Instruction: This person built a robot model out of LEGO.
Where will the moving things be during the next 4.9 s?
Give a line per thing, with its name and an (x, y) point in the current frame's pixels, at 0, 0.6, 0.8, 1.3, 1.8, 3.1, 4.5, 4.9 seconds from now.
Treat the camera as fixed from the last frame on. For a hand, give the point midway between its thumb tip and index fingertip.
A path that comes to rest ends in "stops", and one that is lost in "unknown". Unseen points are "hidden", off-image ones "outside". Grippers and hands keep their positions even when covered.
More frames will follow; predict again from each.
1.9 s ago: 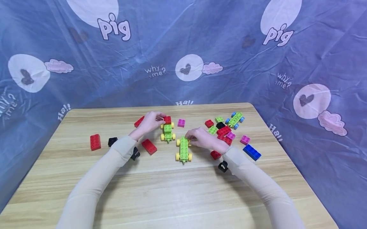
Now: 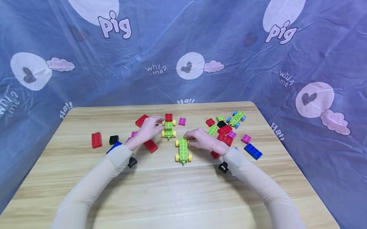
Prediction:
left hand: (168, 123) (176, 138) (177, 143) (179, 150) stops
right hand: (189, 143) (189, 142) (188, 143) (186, 144) (185, 144) (188, 117) (186, 122) (188, 123)

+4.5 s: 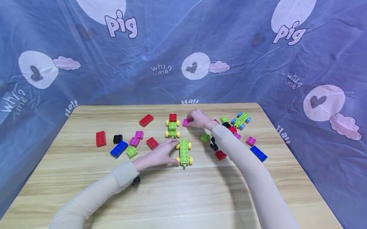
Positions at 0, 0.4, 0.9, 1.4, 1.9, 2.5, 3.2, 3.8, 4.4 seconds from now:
pink square LEGO brick: (186, 123) (187, 124) (189, 127) (188, 134) (187, 138) (186, 144) stops
right hand: (190, 123) (192, 124) (193, 127) (192, 135) (191, 139) (190, 144) (189, 146) stops

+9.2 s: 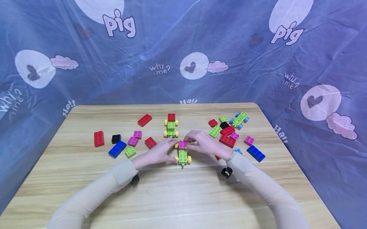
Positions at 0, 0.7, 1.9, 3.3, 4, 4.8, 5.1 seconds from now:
long lime green LEGO brick: (216, 131) (216, 131) (216, 131) (215, 132) (214, 132) (211, 130) (202, 134)
right hand: (188, 145) (189, 144) (219, 129) (216, 136) (215, 136) (213, 132) (205, 137)

